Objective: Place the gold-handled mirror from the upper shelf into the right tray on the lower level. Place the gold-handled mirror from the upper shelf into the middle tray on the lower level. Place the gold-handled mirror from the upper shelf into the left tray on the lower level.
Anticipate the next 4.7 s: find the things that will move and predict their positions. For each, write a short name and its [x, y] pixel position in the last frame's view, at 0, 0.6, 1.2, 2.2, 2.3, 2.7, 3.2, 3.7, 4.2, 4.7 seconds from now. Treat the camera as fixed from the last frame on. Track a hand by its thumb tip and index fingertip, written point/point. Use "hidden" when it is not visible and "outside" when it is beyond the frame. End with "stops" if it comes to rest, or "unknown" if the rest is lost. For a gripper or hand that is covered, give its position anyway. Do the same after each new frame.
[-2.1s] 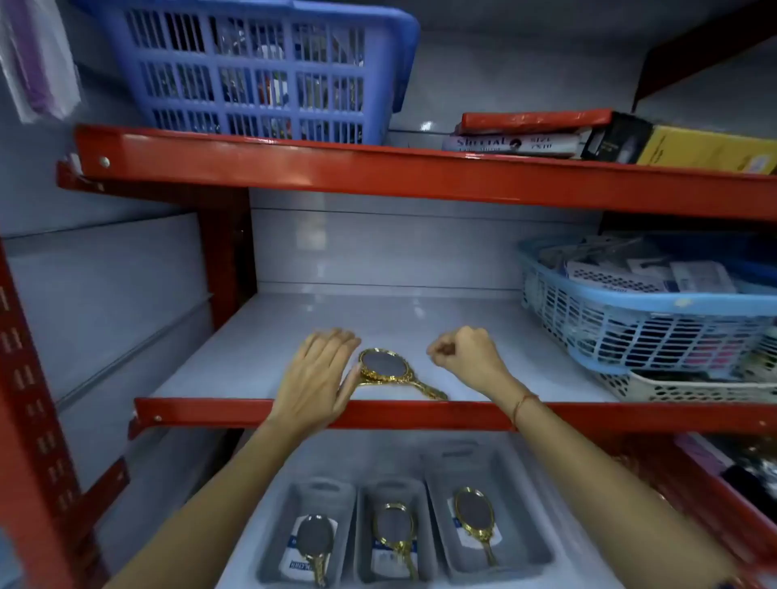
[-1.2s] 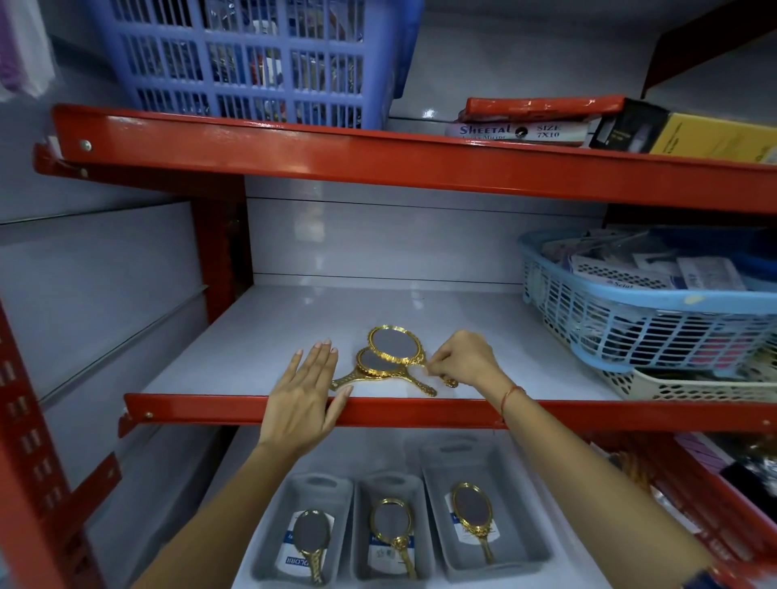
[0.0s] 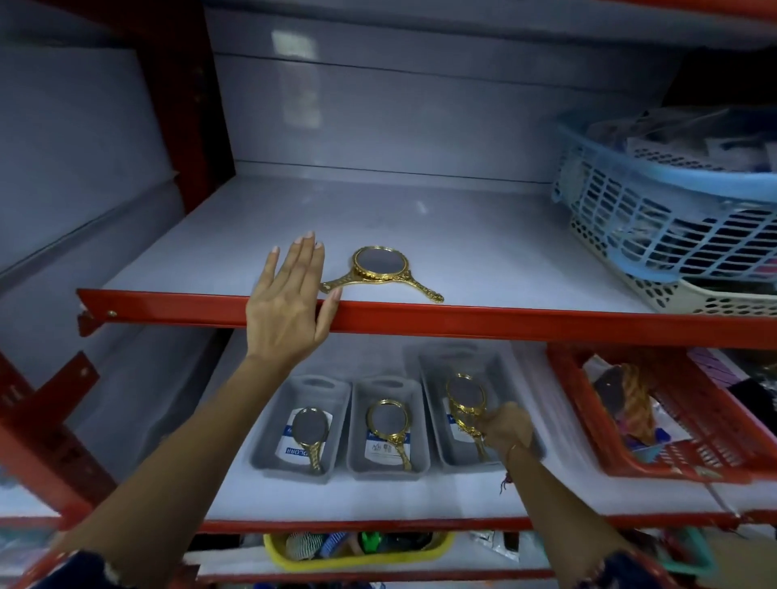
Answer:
round gold hand mirror: [387, 265] [387, 265] [370, 259] [394, 250] [397, 242] [412, 403] [387, 418] stops
left hand: [335, 279]/[313, 241] [332, 277]/[315, 235] [332, 278]/[314, 244] [331, 280]/[314, 244] [330, 278]/[315, 242] [326, 277]/[313, 241] [325, 276]/[317, 238] [326, 277]/[320, 237] [317, 275]/[315, 239] [316, 277]/[300, 241]
right hand: [481, 417]/[488, 429] [476, 430]/[485, 435] [430, 291]/[425, 285] [421, 277]/[422, 272] [430, 279]/[424, 270] [451, 449]/[441, 429] [387, 439]/[399, 438] [407, 436]/[400, 443] [391, 298]/[384, 300] [359, 277]/[343, 272]

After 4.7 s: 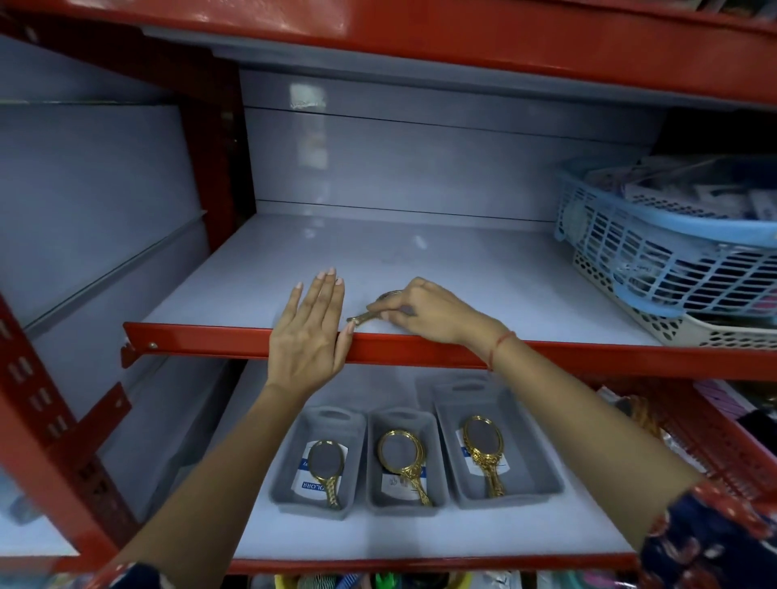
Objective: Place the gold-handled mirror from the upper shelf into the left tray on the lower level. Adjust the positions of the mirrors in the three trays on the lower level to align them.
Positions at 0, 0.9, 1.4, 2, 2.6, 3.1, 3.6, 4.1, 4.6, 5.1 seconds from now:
small oval gold hand mirror: [386, 305] [399, 301] [438, 334] [345, 431] [321, 458] [328, 475] [325, 461] stops
left hand: [348, 313]/[331, 279] [347, 310]/[334, 280] [346, 313]/[335, 283] [346, 312]/[336, 278] [346, 314]/[340, 278] [321, 422]/[316, 393] [298, 418]/[284, 430] [289, 418]/[294, 442] [290, 421]/[320, 469] [304, 405]/[323, 446]
right hand: [385, 312]/[369, 307] [418, 326]/[426, 321] [457, 384]/[447, 371] [353, 459]/[353, 452] [337, 467]/[327, 467] [347, 443]/[347, 443] [329, 427]/[313, 455] [331, 434]/[327, 464] [336, 440]/[323, 474] [347, 422]/[344, 448]

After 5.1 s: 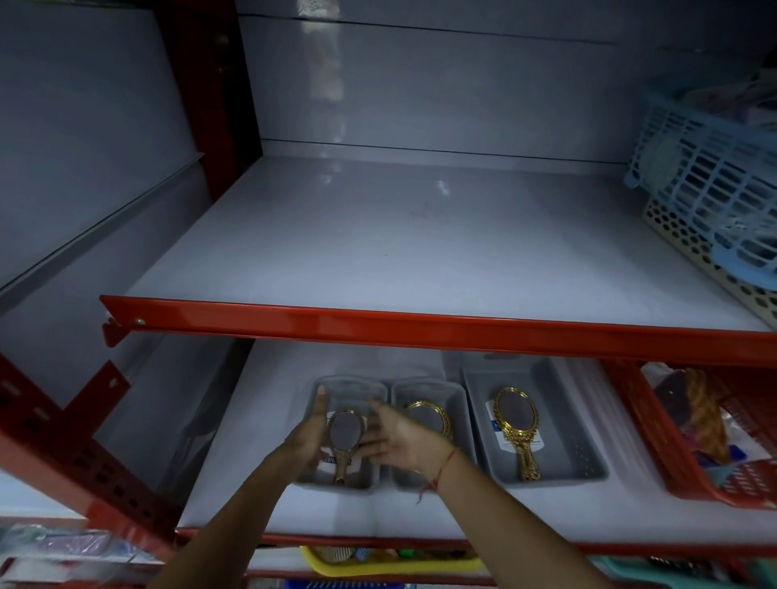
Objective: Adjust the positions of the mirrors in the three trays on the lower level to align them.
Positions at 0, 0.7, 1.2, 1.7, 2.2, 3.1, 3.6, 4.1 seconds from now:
ornate oval gold hand mirror: [517, 420] [517, 420] [517, 420] [517, 420] [517, 420] [520, 417] [523, 419] [526, 445]
round gold hand mirror: [427, 418] [426, 426] [425, 426] [426, 430] [425, 431] [421, 438] stops
left hand: [320, 379]/[343, 419] [398, 403]/[430, 453] [410, 404]/[443, 451] [418, 414]/[426, 445] [413, 401]/[430, 432] [511, 412]/[529, 446] [521, 411]/[537, 438] [465, 499]/[452, 495]
right hand: [368, 399]/[365, 422] [437, 425]/[432, 434] [436, 431]/[429, 448] [441, 436]/[436, 450] [440, 433]/[437, 447] [536, 443]/[527, 453] [541, 441]/[535, 451] [518, 486]/[510, 480]

